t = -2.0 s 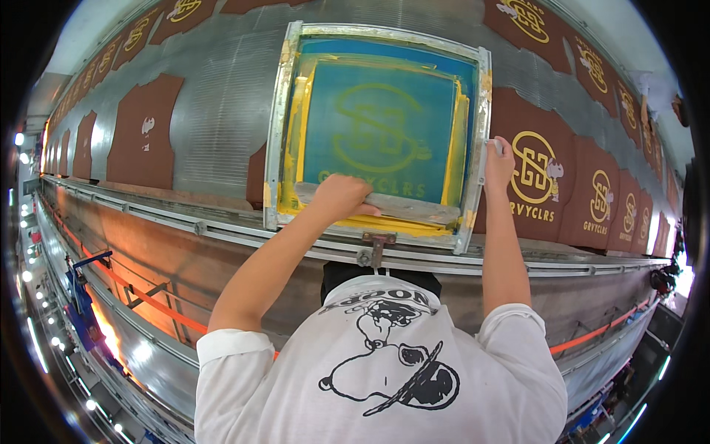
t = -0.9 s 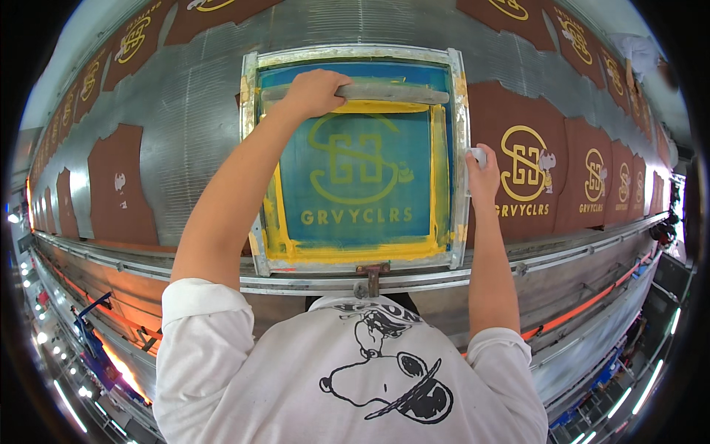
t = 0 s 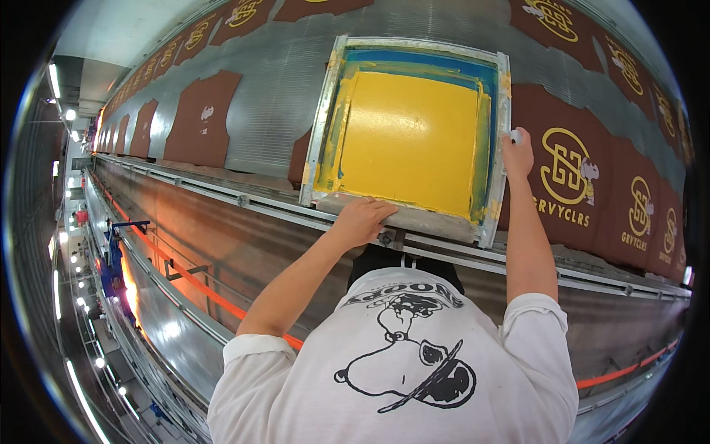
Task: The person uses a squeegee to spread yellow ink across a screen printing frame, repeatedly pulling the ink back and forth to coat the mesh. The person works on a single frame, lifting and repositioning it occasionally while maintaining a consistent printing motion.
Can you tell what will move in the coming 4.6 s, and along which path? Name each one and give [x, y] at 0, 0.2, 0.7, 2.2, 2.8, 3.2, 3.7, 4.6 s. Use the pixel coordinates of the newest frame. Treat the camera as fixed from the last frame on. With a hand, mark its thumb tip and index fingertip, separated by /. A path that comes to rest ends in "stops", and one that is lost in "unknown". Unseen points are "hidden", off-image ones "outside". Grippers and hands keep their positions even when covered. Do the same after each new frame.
gray squeegee: [397, 218] [400, 191] hidden [419, 71] [415, 77] [404, 164] [407, 129] [404, 165]
left hand: [377, 228]/[393, 210] [373, 202]/[379, 188] [329, 127]/[318, 133] [402, 74]/[401, 68] [375, 83]/[359, 77] [360, 166]/[345, 160] [366, 137]/[345, 130] [359, 166]/[349, 156]
right hand: [504, 135]/[516, 128] [505, 136]/[518, 129] [508, 139]/[520, 133] [512, 144]/[528, 141] [461, 91]/[474, 81] [452, 175]/[462, 168] [457, 144]/[473, 136] [455, 175]/[463, 168]

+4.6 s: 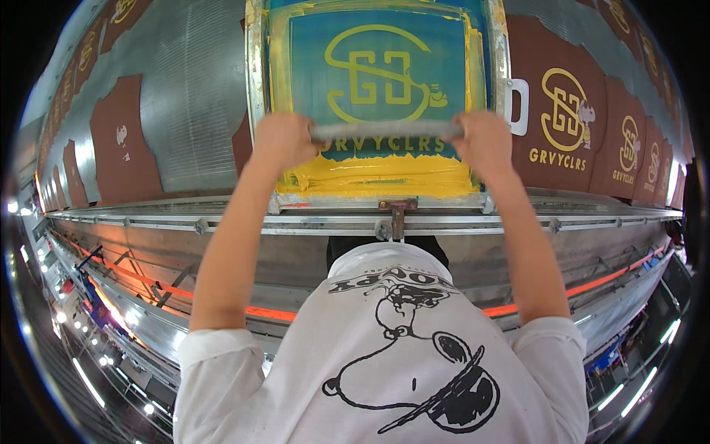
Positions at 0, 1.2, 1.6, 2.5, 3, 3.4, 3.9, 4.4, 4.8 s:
metal screen printing frame with blue mesh: [378, 95] [378, 95] [378, 95] [378, 95] [381, 77] [369, 85] [218, 110] [152, 129] [166, 121]
gray squeegee: [384, 132] [383, 54] [382, 170] [386, 47] [382, 19] [383, 190] [257, 197] [158, 185] [164, 188]
left hand: [325, 145]/[307, 133] [324, 70]/[301, 62] [332, 179]/[312, 161] [375, 65]/[349, 42] [359, 36]/[363, 18] [351, 203]/[365, 181] [247, 204]/[246, 190] [150, 190]/[150, 179] [153, 199]/[151, 184]
right hand: [449, 136]/[459, 126] [450, 64]/[465, 54] [437, 174]/[454, 159] [525, 87]/[527, 90] [534, 78]/[530, 86] [532, 61]/[532, 55] [447, 11]/[455, 5] [209, 67]/[222, 54] [220, 86]/[233, 73]

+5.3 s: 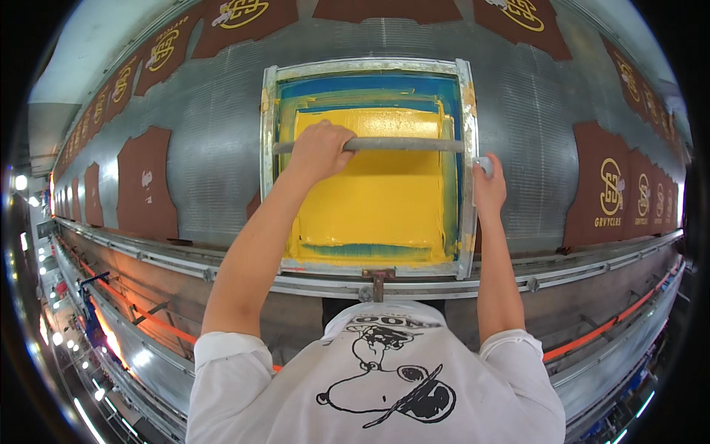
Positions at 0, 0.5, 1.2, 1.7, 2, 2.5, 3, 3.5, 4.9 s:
gray squeegee: [368, 145] [368, 103] [369, 111] [365, 241] [365, 190] [364, 102] [365, 232] [366, 165] [375, 231]
left hand: [351, 153]/[352, 142] [344, 114]/[334, 105] [321, 126]/[305, 118] [322, 248]/[309, 233] [317, 205]/[299, 192] [318, 117]/[305, 109] [316, 238]/[310, 222] [316, 177]/[300, 168] [362, 243]/[332, 227]
right hand: [477, 166]/[487, 155] [481, 168]/[494, 162] [420, 122]/[435, 106] [415, 241]/[426, 235] [418, 199]/[435, 188] [419, 111]/[433, 100] [416, 229]/[426, 224] [421, 173]/[439, 162] [399, 239]/[417, 221]

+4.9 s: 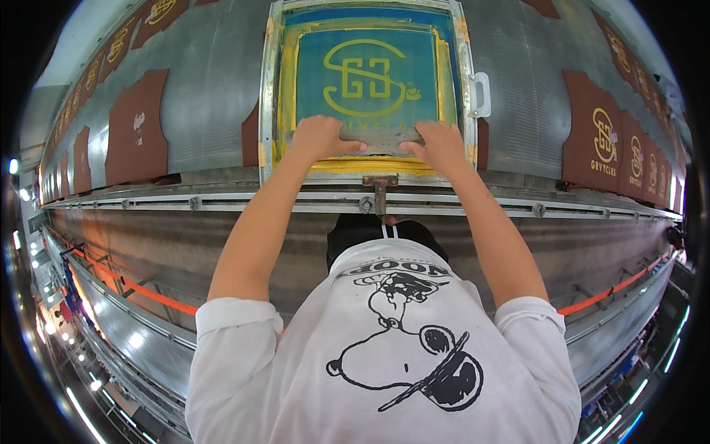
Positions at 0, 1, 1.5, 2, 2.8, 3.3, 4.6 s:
metal screen printing frame with blue mesh: [368, 87] [368, 87] [366, 83] [278, 79] [164, 121] [170, 118] [164, 120]
gray squeegee: [377, 141] [367, 19] [364, 141] [285, 165] [158, 177] [151, 130] [165, 72]
left hand: [364, 151]/[332, 139] [353, 26]/[350, 16] [336, 154]/[346, 134] [265, 175]/[272, 160] [147, 184]/[151, 169] [144, 137]/[146, 129] [146, 88]/[145, 83]
right hand: [402, 148]/[419, 133] [493, 78]/[491, 86] [493, 62]/[496, 62] [445, 23]/[453, 20] [211, 85]/[223, 75] [218, 90]/[231, 79] [183, 71]/[191, 63]

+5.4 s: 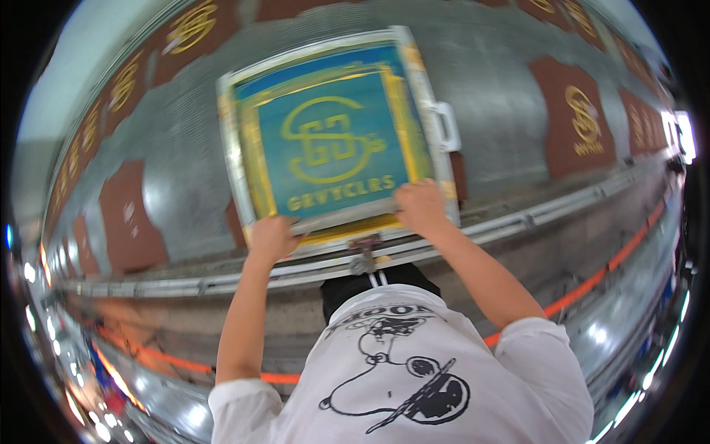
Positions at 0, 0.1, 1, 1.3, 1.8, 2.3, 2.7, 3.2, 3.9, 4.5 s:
gray squeegee: [345, 216] [346, 210] [328, 119] [348, 214] [326, 111] [321, 94] [350, 216] [352, 203] [316, 78] [334, 172]
left hand: [303, 235]/[291, 224] [304, 231]/[290, 221] [285, 140]/[270, 138] [305, 230]/[291, 225] [287, 135]/[269, 136] [282, 116]/[266, 111] [307, 229]/[296, 221] [338, 219]/[307, 212] [304, 95]/[290, 85] [313, 189]/[317, 167]
right hand: [391, 211]/[399, 203] [392, 205]/[403, 193] [378, 116]/[388, 103] [398, 203]/[403, 192] [379, 109]/[392, 94] [373, 89]/[382, 75] [395, 204]/[406, 191] [378, 202]/[388, 180] [448, 107]/[451, 112] [453, 87]/[454, 97]

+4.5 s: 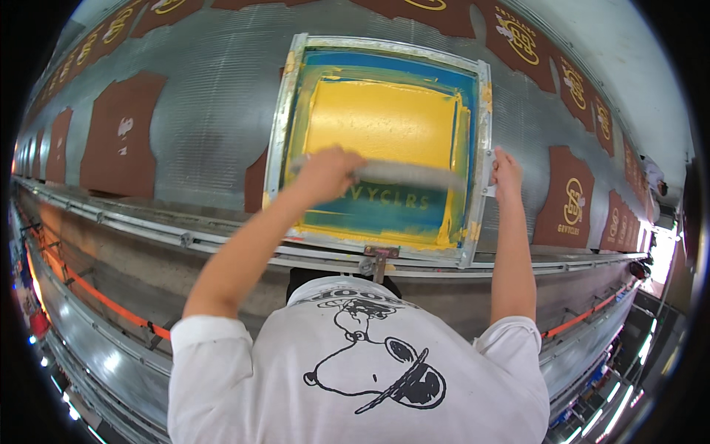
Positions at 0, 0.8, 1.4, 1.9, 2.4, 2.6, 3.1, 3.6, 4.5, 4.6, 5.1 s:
metal screen printing frame with blue mesh: [383, 147] [210, 127] [136, 134] [127, 132] stops
gray squeegee: [378, 174] [202, 214] [127, 189] [106, 187] [125, 83] [129, 79] [133, 76] [113, 157] [132, 79] [129, 84] [108, 183]
left hand: [352, 181]/[364, 163] [193, 221]/[193, 208] [120, 194]/[124, 185] [98, 193]/[102, 180] [119, 91]/[123, 85] [121, 86]/[126, 79] [114, 90]/[113, 86] [98, 163]/[99, 157] [112, 93]/[111, 89] [110, 98]/[109, 94] [94, 186]/[96, 177]
right hand: [496, 147]/[492, 155] [374, 78]/[384, 78] [195, 105]/[211, 97] [178, 109]/[192, 102] [177, 117]/[191, 111] [175, 113]/[193, 109] [152, 75]/[165, 59] [131, 158]/[136, 151] [151, 79]/[165, 63] [148, 84]/[162, 69] [126, 188]/[127, 180]

